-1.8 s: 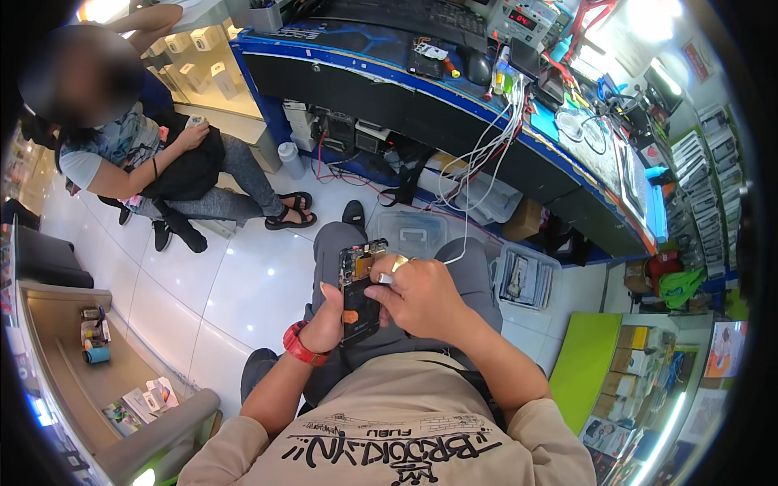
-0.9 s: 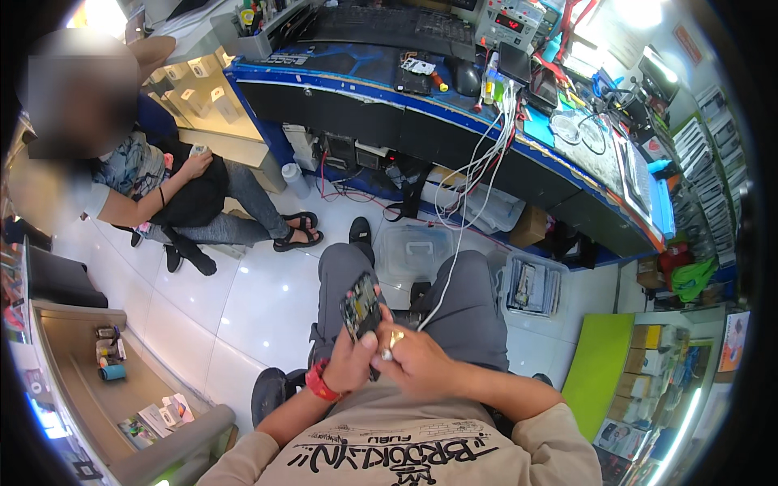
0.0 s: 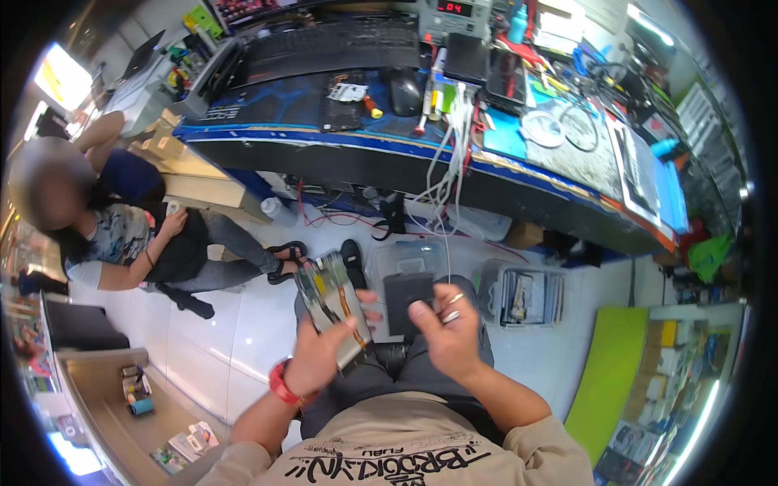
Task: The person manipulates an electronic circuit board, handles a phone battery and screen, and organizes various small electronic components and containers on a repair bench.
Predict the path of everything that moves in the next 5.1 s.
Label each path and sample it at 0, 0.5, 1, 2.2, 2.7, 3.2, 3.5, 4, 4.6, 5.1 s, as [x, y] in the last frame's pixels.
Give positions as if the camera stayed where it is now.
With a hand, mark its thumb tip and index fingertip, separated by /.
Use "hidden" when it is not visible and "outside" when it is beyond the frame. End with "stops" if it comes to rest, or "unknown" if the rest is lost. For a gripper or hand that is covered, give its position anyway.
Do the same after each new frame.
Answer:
opened smartphone with exposed circuit board: [332, 309] [269, 120] [282, 98] [292, 101] stops
flat black phone battery: [408, 303] [464, 290] [490, 269] [360, 312] [328, 350] [338, 346] [340, 351] [347, 358] [355, 341] [408, 296]
white charging cable: [444, 231] [453, 184] [528, 179] [558, 255] [446, 207] [453, 179] [453, 179] [453, 179] [453, 179] [472, 195]
red and black test lead with alligator clips: hidden hidden hidden hidden hidden hidden [452, 219] [436, 217] [445, 220] [438, 258]
left hand: [355, 323]/[358, 287] [278, 116]/[281, 112] [286, 104]/[270, 103] [353, 309]/[353, 302] [321, 339]/[321, 330] [335, 335]/[334, 327] [336, 340]/[335, 334] [346, 351]/[345, 343] [359, 333]/[357, 329] [420, 296]/[421, 287]
right hand: [411, 308]/[420, 294] [472, 288]/[474, 283] [498, 270]/[497, 263] [424, 316]/[432, 293] [354, 270]/[355, 265] [409, 208]/[415, 202] [445, 224]/[450, 221] [431, 213]/[435, 213] [439, 215]/[444, 217] [446, 244]/[444, 242]

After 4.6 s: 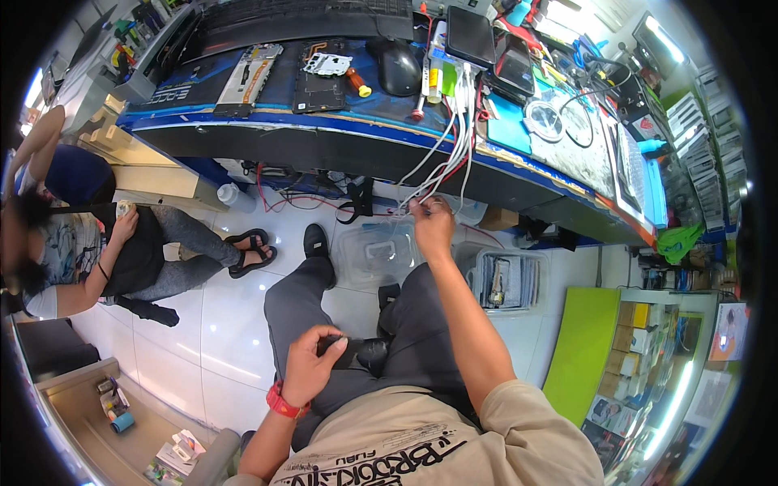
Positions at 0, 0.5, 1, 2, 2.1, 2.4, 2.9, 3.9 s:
flat black phone battery: [339, 351] [389, 294] [391, 290] [400, 324] [401, 328] [385, 351] [411, 359] [388, 337]
white charging cable: [466, 182] [481, 198] [470, 220] [457, 238] [458, 238] [479, 232] [480, 188] [480, 188]
red and black test lead with alligator clips: [423, 208] [422, 254] [418, 247] [438, 268] [439, 267] [390, 299] [391, 308] [368, 290]
black phone-shaped power bank: [469, 36] [469, 36] [469, 36] [469, 36] [469, 36] [469, 36] [469, 36] [450, 31]
left hand: [343, 343]/[339, 338] [402, 294]/[402, 284] [401, 296]/[399, 288] [411, 332]/[411, 320] [411, 334]/[410, 322] [387, 336]/[388, 328] [404, 345]/[405, 334] [379, 325]/[381, 312]
right hand: [416, 202]/[421, 204] [431, 239]/[427, 236] [418, 241]/[416, 228] [416, 261]/[397, 277] [416, 261]/[397, 276] [420, 307]/[437, 267] [462, 301]/[449, 304] [466, 52]/[465, 37]

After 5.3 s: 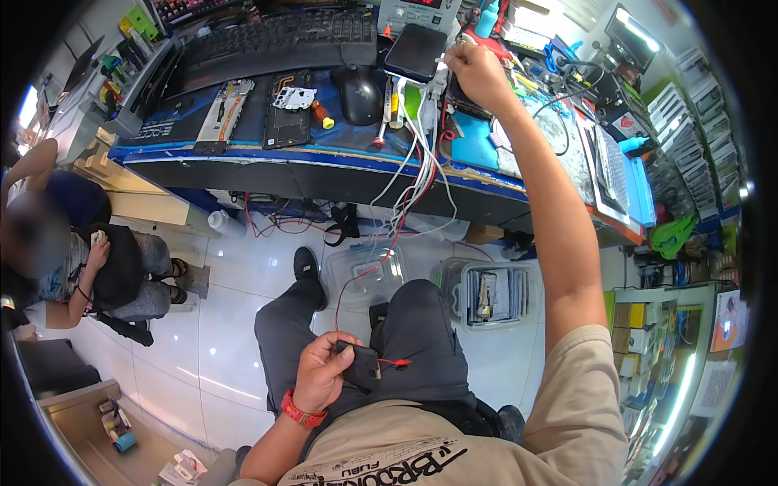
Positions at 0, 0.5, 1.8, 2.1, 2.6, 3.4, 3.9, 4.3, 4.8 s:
flat black phone battery: [359, 366] [358, 366] [361, 370] [359, 370] [362, 371] [366, 373] [387, 410] [385, 424] [381, 419]
red and black test lead with alligator clips: [337, 316] [336, 316] [338, 320] [336, 320] [339, 320] [338, 323] [360, 367] [362, 381] [362, 377]
left hand: [351, 352]/[352, 341] [350, 353]/[350, 341] [352, 358]/[354, 347] [350, 357]/[352, 346] [354, 358]/[355, 347] [359, 362]/[361, 351] [387, 404]/[385, 384] [392, 417]/[386, 392] [389, 413]/[385, 398]
right hand: [448, 60]/[449, 56] [449, 74]/[451, 73] [452, 70]/[448, 64] [452, 73]/[445, 69] [452, 76]/[440, 75] [463, 123]/[456, 103] [401, 391]/[393, 368] [402, 409]/[393, 386] [391, 405]/[394, 381]

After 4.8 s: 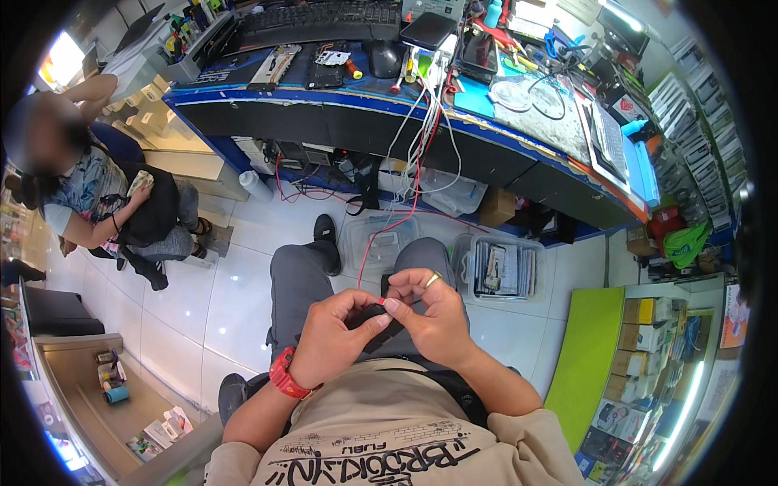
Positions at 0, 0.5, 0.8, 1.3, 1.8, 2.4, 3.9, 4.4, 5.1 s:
flat black phone battery: [374, 326] [372, 324] [355, 304] [370, 321] [370, 338] [360, 341] [358, 346] stops
red and black test lead with alligator clips: [361, 275] [352, 270] [326, 254] [439, 265] [408, 287] [401, 293] [390, 314] stops
left hand: [383, 320]/[381, 306] [369, 306]/[369, 296] [342, 283]/[339, 270] [361, 305]/[363, 292] [368, 324]/[372, 306] [363, 324]/[367, 312] [368, 333]/[369, 326] stops
right hand: [386, 307]/[391, 282] [409, 281]/[401, 268] [420, 309]/[409, 290] [427, 263]/[418, 264] [382, 308]/[379, 308] [395, 303]/[390, 302] [400, 319]/[411, 316] [399, 320]/[405, 315] [401, 323]/[402, 317]

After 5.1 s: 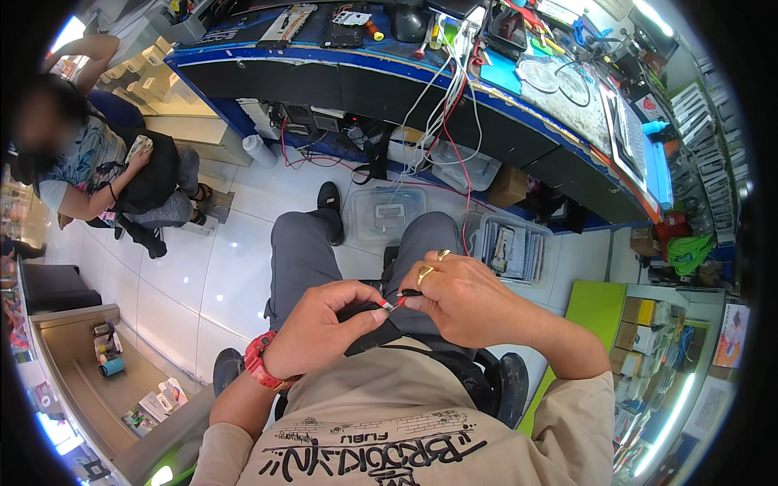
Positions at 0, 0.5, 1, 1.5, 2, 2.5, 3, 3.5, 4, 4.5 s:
red and black test lead with alligator clips: [402, 298] [400, 300] [400, 302] [398, 301] [398, 305] [397, 306] [397, 303] [395, 301] [386, 305] [388, 305]
right hand: [414, 304]/[415, 298] [414, 304]/[414, 296] [414, 308]/[408, 295] [415, 299]/[399, 278] [414, 305]/[412, 295] [411, 307]/[408, 300] [409, 306]/[407, 300] [407, 306]/[400, 298] [399, 309]/[395, 297] [396, 318]/[389, 302]

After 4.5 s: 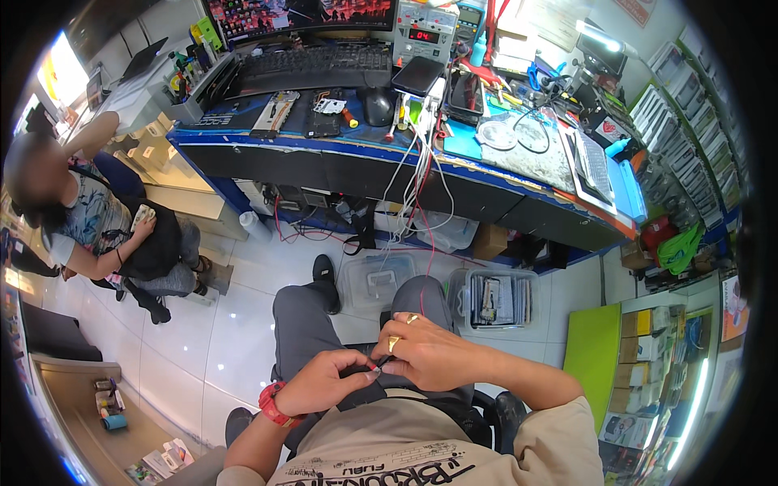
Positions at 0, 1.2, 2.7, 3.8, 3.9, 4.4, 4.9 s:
flat black phone battery: [362, 386] [355, 346] [459, 137] stops
red and black test lead with alligator clips: [381, 361] [380, 308] [465, 168] stops
left hand: [373, 378]/[376, 371] [362, 347]/[378, 305] [317, 320]/[304, 302] unknown
right hand: [388, 371]/[380, 358] [367, 346]/[361, 327] [478, 156]/[482, 155] [474, 160]/[477, 162] stops

